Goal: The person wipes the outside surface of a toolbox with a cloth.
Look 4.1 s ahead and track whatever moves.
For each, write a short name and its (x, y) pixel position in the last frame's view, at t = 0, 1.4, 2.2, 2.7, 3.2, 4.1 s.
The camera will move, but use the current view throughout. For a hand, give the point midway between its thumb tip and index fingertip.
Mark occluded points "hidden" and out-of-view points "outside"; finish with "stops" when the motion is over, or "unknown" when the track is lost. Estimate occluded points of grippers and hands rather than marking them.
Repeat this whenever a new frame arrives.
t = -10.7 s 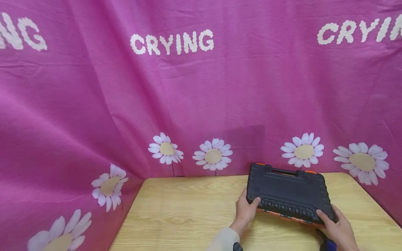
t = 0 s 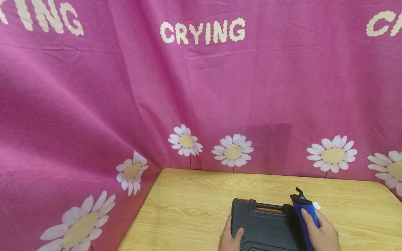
blue cloth with black trim: (307, 220) (274, 214) (252, 215) (251, 215) (254, 215) (270, 216)
right hand: (303, 204) (259, 195) (229, 209) (229, 213) (231, 213) (246, 213)

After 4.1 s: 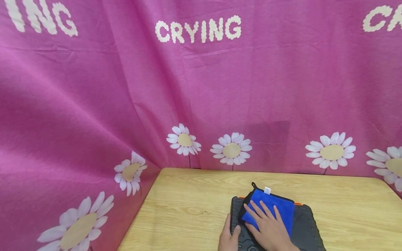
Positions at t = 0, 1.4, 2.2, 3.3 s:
blue cloth with black trim: (269, 213) (290, 214) (299, 213) (320, 216)
right hand: (245, 211) (266, 211) (277, 207) (306, 206)

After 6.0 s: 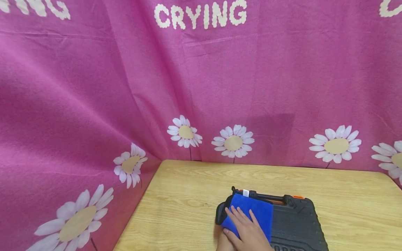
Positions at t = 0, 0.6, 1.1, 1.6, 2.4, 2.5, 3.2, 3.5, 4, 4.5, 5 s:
blue cloth with black trim: (248, 218) (252, 217) (263, 217) (280, 217) (313, 221) (316, 222) (322, 224) (321, 224) (302, 218) (267, 221) (250, 226)
left hand: (101, 199) (240, 211) (236, 206) stops
right hand: (225, 215) (231, 213) (239, 214) (254, 213) (281, 211) (284, 211) (296, 211) (305, 209) (288, 206) (252, 210) (227, 224)

